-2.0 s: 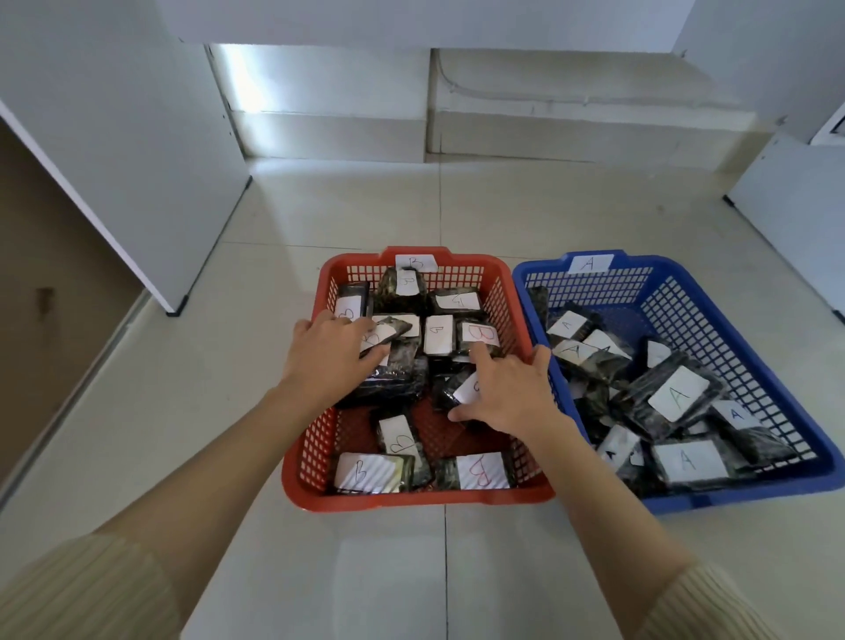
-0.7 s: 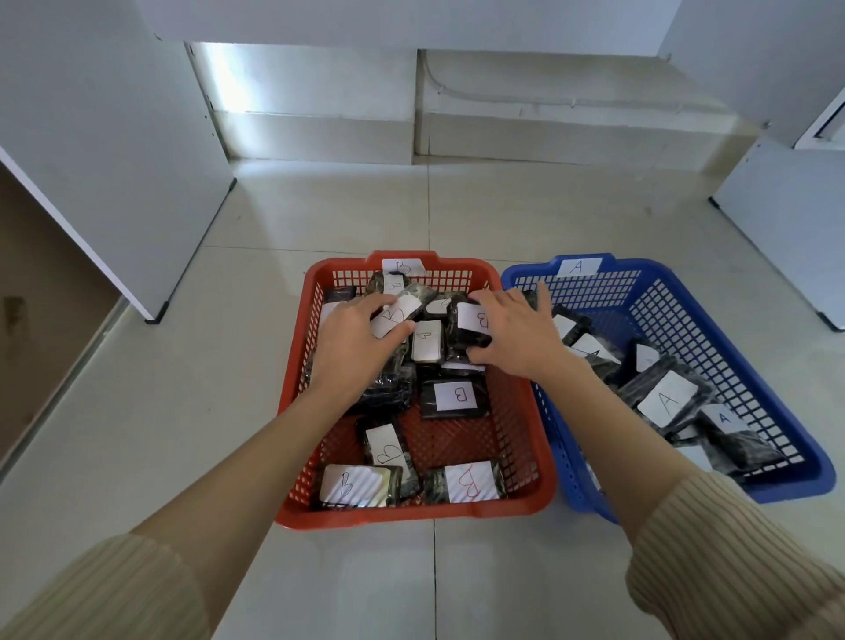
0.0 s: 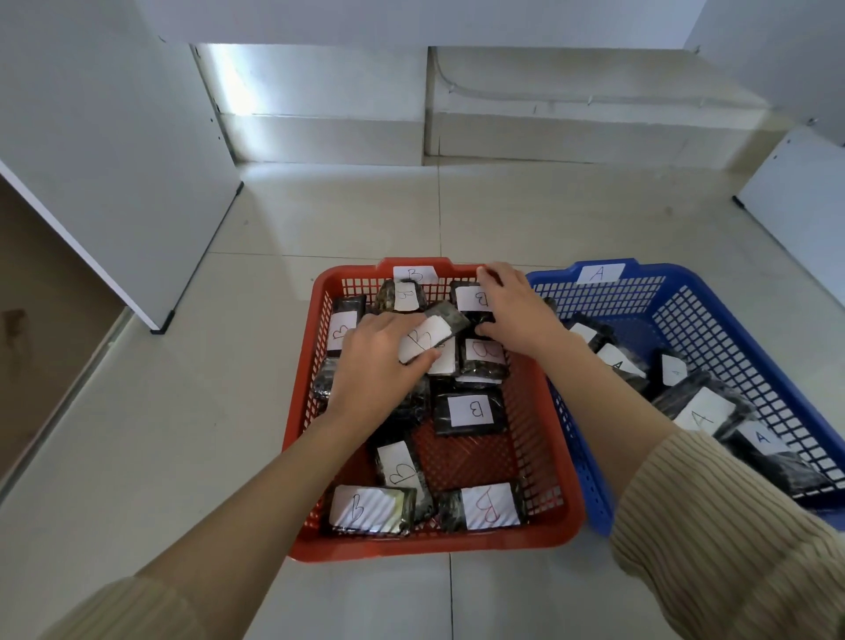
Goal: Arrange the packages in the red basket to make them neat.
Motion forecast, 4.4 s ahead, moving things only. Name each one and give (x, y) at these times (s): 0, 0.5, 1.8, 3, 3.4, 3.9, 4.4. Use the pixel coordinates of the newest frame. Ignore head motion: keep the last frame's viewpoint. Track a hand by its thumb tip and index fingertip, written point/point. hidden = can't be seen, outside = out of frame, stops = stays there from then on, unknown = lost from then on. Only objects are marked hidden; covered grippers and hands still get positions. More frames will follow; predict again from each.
dark package with long white B label: (429, 335) (522, 426) (488, 442) (481, 521) stops
shiny package with pale B label: (370, 509) (370, 509) (370, 509) (374, 514) (439, 452) (472, 407) (462, 410)
left hand: (438, 347)/(422, 311) (480, 420)/(483, 388) (398, 396)/(392, 345) (376, 392)/(381, 355) stops
right hand: (478, 322)/(481, 266) (519, 348)/(515, 306) (498, 379)/(488, 377) (377, 499)/(401, 462) (457, 435)/(452, 426) (495, 367)/(483, 378) (469, 410)/(461, 385)

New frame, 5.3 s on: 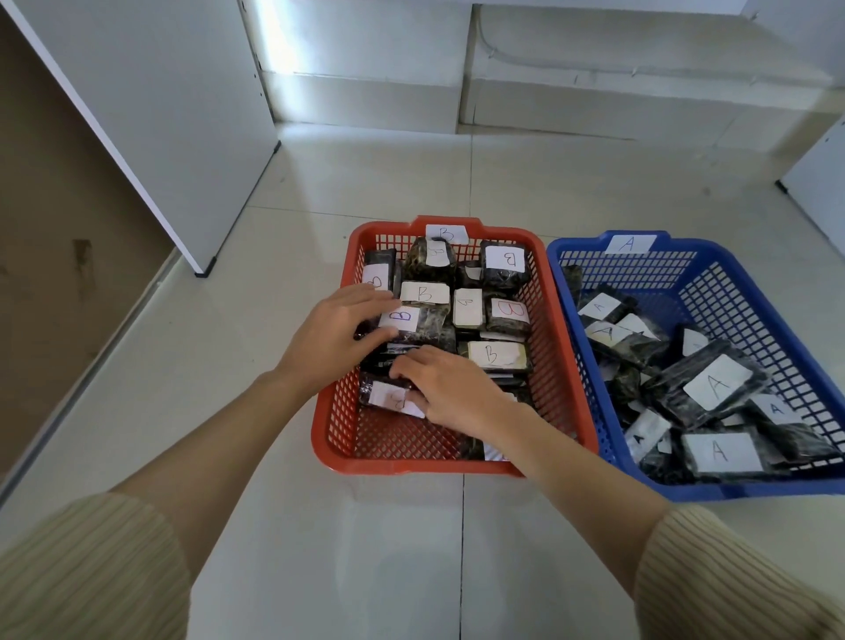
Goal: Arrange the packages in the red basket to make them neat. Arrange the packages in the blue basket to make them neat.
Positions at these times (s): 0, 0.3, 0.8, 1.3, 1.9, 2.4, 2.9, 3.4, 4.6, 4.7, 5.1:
dark package with long white B label: (515, 395) (499, 397) (483, 400) (473, 401) (455, 395) (378, 389) (398, 385) stops
dark package with red B label: (486, 450) (486, 450) (486, 450) (486, 450) (486, 450) (486, 450) (497, 438) (487, 411) (478, 330) (480, 332) (485, 338)
left hand: (392, 326)/(395, 295) (342, 302)/(335, 288) (346, 299)/(346, 289) (347, 300)/(344, 289) (347, 299)/(343, 289) (345, 299)/(342, 290) (347, 293)/(344, 285) (346, 294)/(343, 286) (353, 294)/(342, 283) (353, 294)/(341, 284) (399, 281)/(378, 254)
right hand: (405, 392)/(392, 372) (399, 421)/(383, 383) (418, 390)/(407, 381) (490, 405)/(480, 375) (451, 413)/(451, 365) (381, 395)/(365, 364) (504, 447)/(471, 404) (482, 416)/(474, 388) (488, 353)/(476, 326) (482, 349)/(477, 320) (469, 285)/(481, 261)

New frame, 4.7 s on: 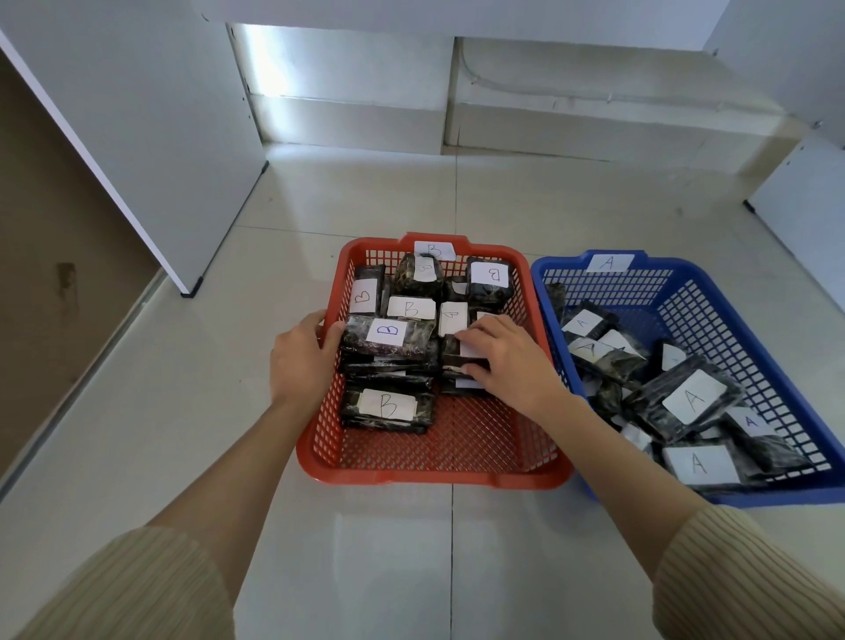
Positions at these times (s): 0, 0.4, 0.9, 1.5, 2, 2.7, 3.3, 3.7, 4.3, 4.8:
olive-black package labeled A: hidden hidden (626, 337) (779, 223) (726, 208) (744, 238) (753, 238) (699, 284) (696, 282) (697, 272)
flat black package labeled A: (584, 322) (584, 322) (584, 322) (584, 322) (594, 319) (655, 306) (696, 289) (696, 289) (696, 289) hidden
left hand: (340, 314)/(329, 304) (386, 301)/(365, 274) (572, 312)/(556, 292) (611, 276)/(599, 268) (554, 249)/(542, 252) (598, 270)/(584, 269) (609, 259)/(582, 255) (545, 300)/(529, 255) (545, 294)/(530, 255) (543, 289)/(528, 256)
right hand: (469, 367)/(464, 338) (455, 304)/(466, 280) (582, 351)/(598, 339) (614, 281)/(608, 278) (593, 312)/(609, 313) (631, 322)/(617, 301) (647, 278)/(642, 265) (647, 307)/(646, 294) (632, 313)/(614, 288) (596, 303)/(584, 288)

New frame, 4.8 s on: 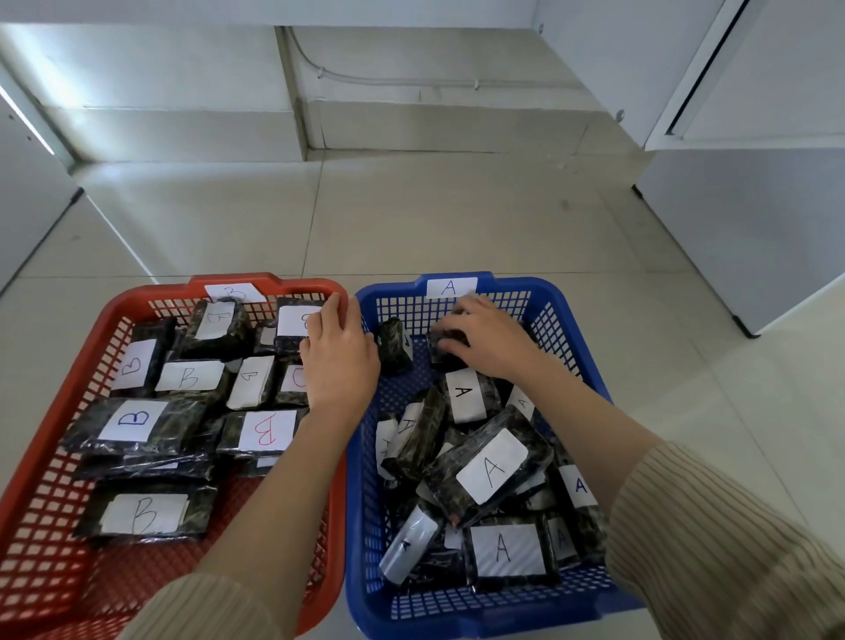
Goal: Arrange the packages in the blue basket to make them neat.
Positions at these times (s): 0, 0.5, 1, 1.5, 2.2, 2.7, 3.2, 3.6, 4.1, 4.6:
olive-black package labeled A: (452, 338) (488, 341) (488, 341) (488, 341) (488, 341) hidden hidden hidden hidden hidden
thick dark package with bold A label: (466, 396) (466, 396) (466, 396) (462, 401) (431, 405) stops
long olive-black package labeled A: (416, 433) (416, 433) (416, 433) (407, 431) (410, 325) (494, 330) (477, 325) (485, 331) stops
large dark package labeled A: (488, 466) (488, 466) (488, 466) (488, 466) (488, 466) (488, 466) (497, 468) (479, 447) (421, 349) (530, 364)
thin black package labeled A: (520, 402) (520, 402) (520, 402) (520, 402) (520, 402) (520, 402) (520, 402) (520, 402) (504, 388) (612, 292)
left hand: (365, 331)/(348, 293) (362, 331)/(346, 291) (384, 330)/(374, 310) (448, 394)/(417, 389) (426, 294)/(388, 285) (462, 349)/(447, 347) (534, 411)/(524, 398) (490, 418)/(476, 397) (421, 308)/(401, 294) (515, 340)/(476, 335)
right hand: (439, 337)/(430, 317) (386, 374)/(392, 314) (408, 353)/(413, 309) (457, 384)/(481, 360) (466, 320)/(458, 320) (511, 319)/(522, 315) (496, 307)/(520, 296) (519, 361)/(509, 349) (519, 396)/(492, 360) (594, 284)/(594, 297)

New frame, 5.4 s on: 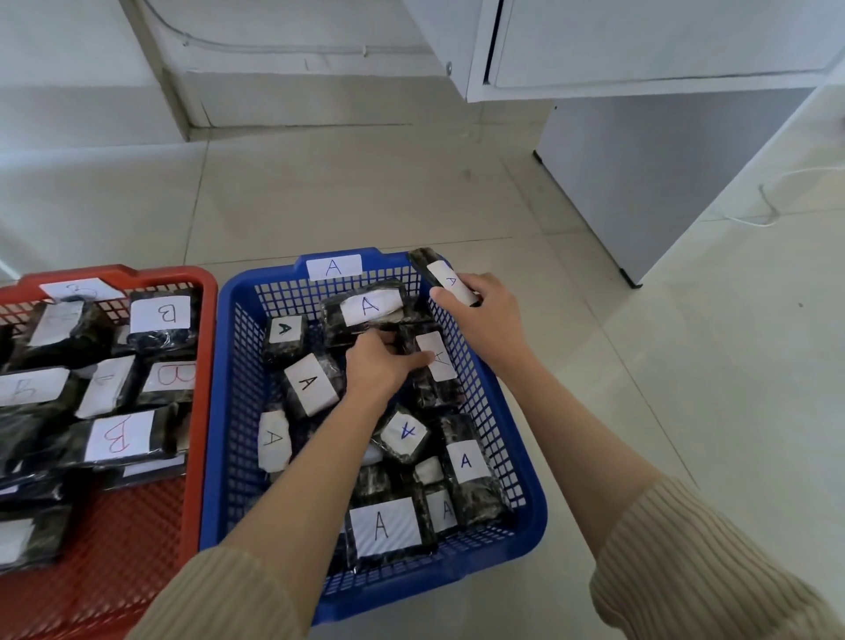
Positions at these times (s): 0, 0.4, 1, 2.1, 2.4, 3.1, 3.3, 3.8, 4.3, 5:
small dark package labeled A: (285, 334) (285, 334) (285, 334) (272, 336) (279, 337) (303, 344) (310, 346) (300, 337) stops
thick dark package with bold A label: (312, 384) (312, 384) (315, 384) (184, 278) (199, 280) (401, 263) (391, 266) (343, 283) (271, 325) (268, 328)
thin black package labeled A: (444, 278) (434, 280) (416, 347) (409, 356) stops
left hand: (435, 350)/(392, 338) (408, 342)/(385, 325) (326, 409)/(324, 334) (228, 299)/(189, 234) (241, 299)/(198, 234) (316, 337)/(289, 318) (320, 370)/(295, 339) (257, 300)/(243, 271) (236, 323)/(214, 293) (235, 317)/(224, 294)
right hand: (435, 285)/(443, 284) (424, 284)/(446, 300) (416, 352)/(433, 311) (272, 347)/(267, 306) (288, 354)/(280, 298) (390, 285)/(413, 244) (378, 288)/(398, 245) (337, 309)/(350, 243) (287, 341)/(271, 303) (261, 429)/(272, 391)

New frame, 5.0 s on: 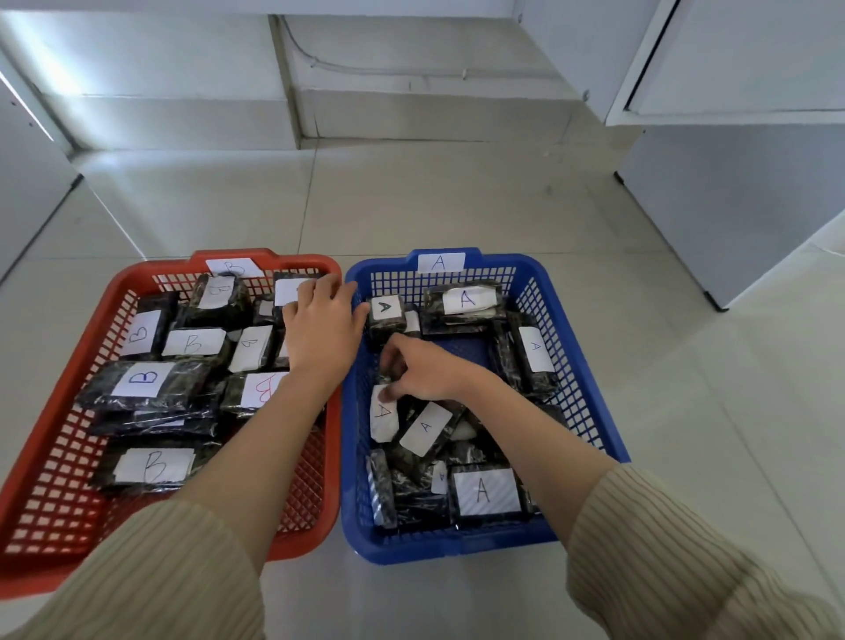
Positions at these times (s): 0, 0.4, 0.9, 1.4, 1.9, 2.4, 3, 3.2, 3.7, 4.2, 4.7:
narrow package with tapered A label: (384, 413) (421, 335) (380, 297) (441, 329) (456, 354) (456, 353) (477, 344) (469, 346) (473, 355) (507, 324) (480, 318)
flat black package with blue A label: (425, 429) (425, 429) (434, 428) (535, 334) (532, 340) (535, 330) (535, 330) (535, 330) (535, 330) hidden hidden
slim black package with small A label: hidden (471, 435) (471, 435) (471, 435) (471, 435) (471, 435) (455, 432) (453, 426) (433, 330) (461, 353) (458, 348)
left hand: (360, 300)/(350, 280) (426, 339)/(419, 316) (390, 292)/(367, 279) (451, 325)/(427, 312) (467, 352)/(441, 339) (459, 350)/(454, 342) (433, 436)/(436, 399) (425, 418)/(431, 400) (395, 315)/(399, 307) (426, 348)/(422, 336) (408, 345)/(412, 333)
right hand: (375, 400)/(383, 369) (450, 314)/(453, 307) (445, 424)/(433, 395) (550, 346)/(537, 308) (518, 361)/(535, 320) (491, 342)/(492, 318) (486, 332)/(490, 317) (478, 334)/(480, 317) (482, 338)/(484, 327) (519, 313)/(523, 298) (485, 307)/(484, 289)

